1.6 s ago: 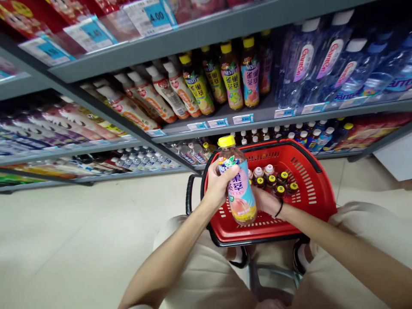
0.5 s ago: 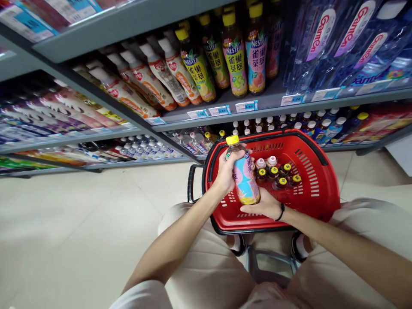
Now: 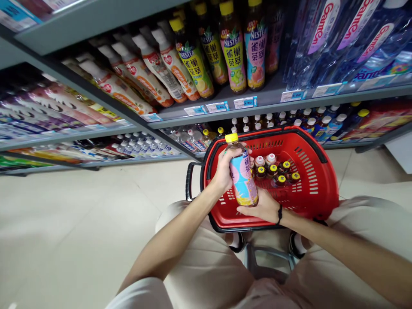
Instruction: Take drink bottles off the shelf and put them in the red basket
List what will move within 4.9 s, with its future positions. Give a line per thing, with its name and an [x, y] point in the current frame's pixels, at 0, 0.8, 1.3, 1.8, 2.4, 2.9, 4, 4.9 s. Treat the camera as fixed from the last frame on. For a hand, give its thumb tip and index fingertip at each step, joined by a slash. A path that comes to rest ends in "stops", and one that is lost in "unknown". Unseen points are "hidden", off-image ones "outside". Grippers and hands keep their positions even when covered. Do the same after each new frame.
pink and blue Nestea bottle: [242, 173] [243, 173] [243, 173] [231, 163] [234, 160] [233, 159] [244, 169] [271, 184]
left hand: [242, 149]/[245, 146] [243, 150]/[246, 147] [243, 149]/[245, 146] [219, 139]/[229, 136] [212, 132]/[220, 135] [212, 131]/[219, 133] [250, 156]/[249, 157] [284, 183]/[274, 181]

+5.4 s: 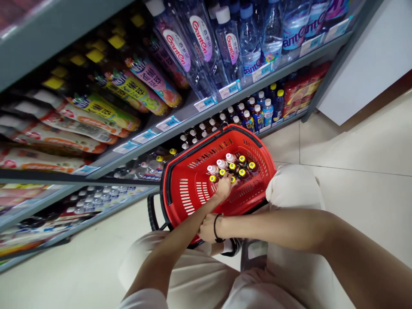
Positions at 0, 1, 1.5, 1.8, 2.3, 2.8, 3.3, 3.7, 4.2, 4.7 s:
pink and blue Nestea bottle: [151, 76] [155, 79] [151, 80] [144, 144] [171, 183] [177, 180] stops
left hand: [239, 176]/[235, 176] [148, 66]/[118, 50] [158, 85]/[136, 75] [112, 137]/[111, 135] [131, 179]/[143, 164] [150, 178]/[150, 167] [156, 178]/[157, 167] stops

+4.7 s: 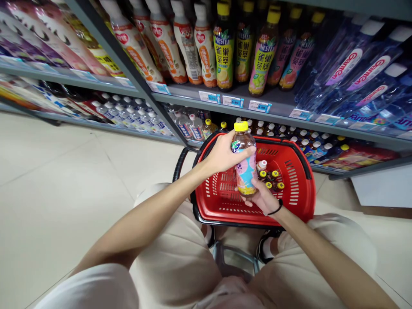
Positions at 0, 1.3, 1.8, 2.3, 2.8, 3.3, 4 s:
pink and blue Nestea bottle: [245, 160] [258, 171] [258, 177] [254, 167] [253, 160] [251, 158] [250, 156]
left hand: [256, 149]/[248, 139] [271, 167]/[262, 152] [274, 165]/[262, 152] [266, 149]/[254, 142] [263, 144]/[252, 137] [264, 146]/[251, 136] [254, 132]/[248, 136]

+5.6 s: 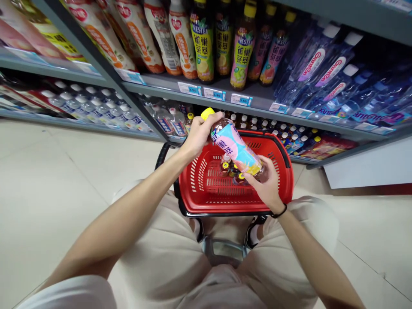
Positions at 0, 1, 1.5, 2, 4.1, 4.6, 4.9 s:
pink and blue Nestea bottle: [234, 145] [231, 178] [226, 180] stops
left hand: [223, 109]/[223, 125] [238, 178]/[232, 175] [234, 182]/[230, 178] [234, 171]/[232, 169] unknown
right hand: [245, 174]/[256, 159] [244, 193]/[246, 192] [249, 191]/[248, 192] [249, 190]/[249, 191] unknown

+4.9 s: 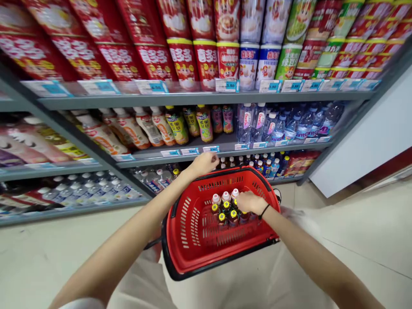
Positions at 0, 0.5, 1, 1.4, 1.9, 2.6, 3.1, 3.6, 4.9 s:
clear Ganten water bottle: [245, 124] [242, 123] [198, 162] [192, 196] [203, 200] [202, 197] [208, 196] [207, 198] [193, 194]
left hand: [217, 161]/[217, 163] [249, 131]/[238, 125] [214, 164]/[208, 159] [204, 192]/[198, 186] [214, 203]/[210, 189] [205, 194]/[202, 184] [211, 208]/[207, 185] [212, 206]/[208, 185] [191, 184]/[187, 180]
right hand: [240, 204]/[240, 204] [231, 214]/[230, 216] [224, 189]/[223, 198] [201, 210]/[198, 206] [203, 222]/[204, 210] [205, 213]/[206, 207] [206, 219]/[205, 208] [206, 220]/[208, 212] [207, 223]/[210, 206]

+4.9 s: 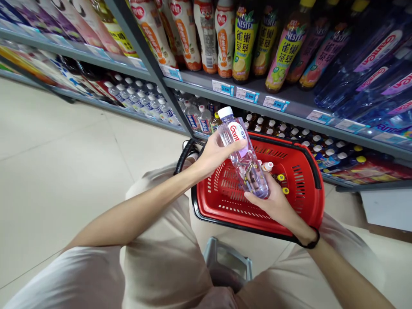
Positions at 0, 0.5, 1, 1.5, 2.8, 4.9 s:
clear Ganten water bottle: [243, 154] [244, 156] [241, 162] [247, 158] [252, 147] [262, 179]
left hand: [249, 142]/[238, 132] [241, 131]/[240, 141] [232, 127]/[237, 140] [248, 127]/[230, 143] [226, 113]/[237, 129] [252, 138]/[248, 152]
right hand: [244, 192]/[250, 173] [259, 191]/[251, 187] [260, 188]/[248, 189] [246, 198]/[253, 185] [263, 182]/[278, 161] unknown

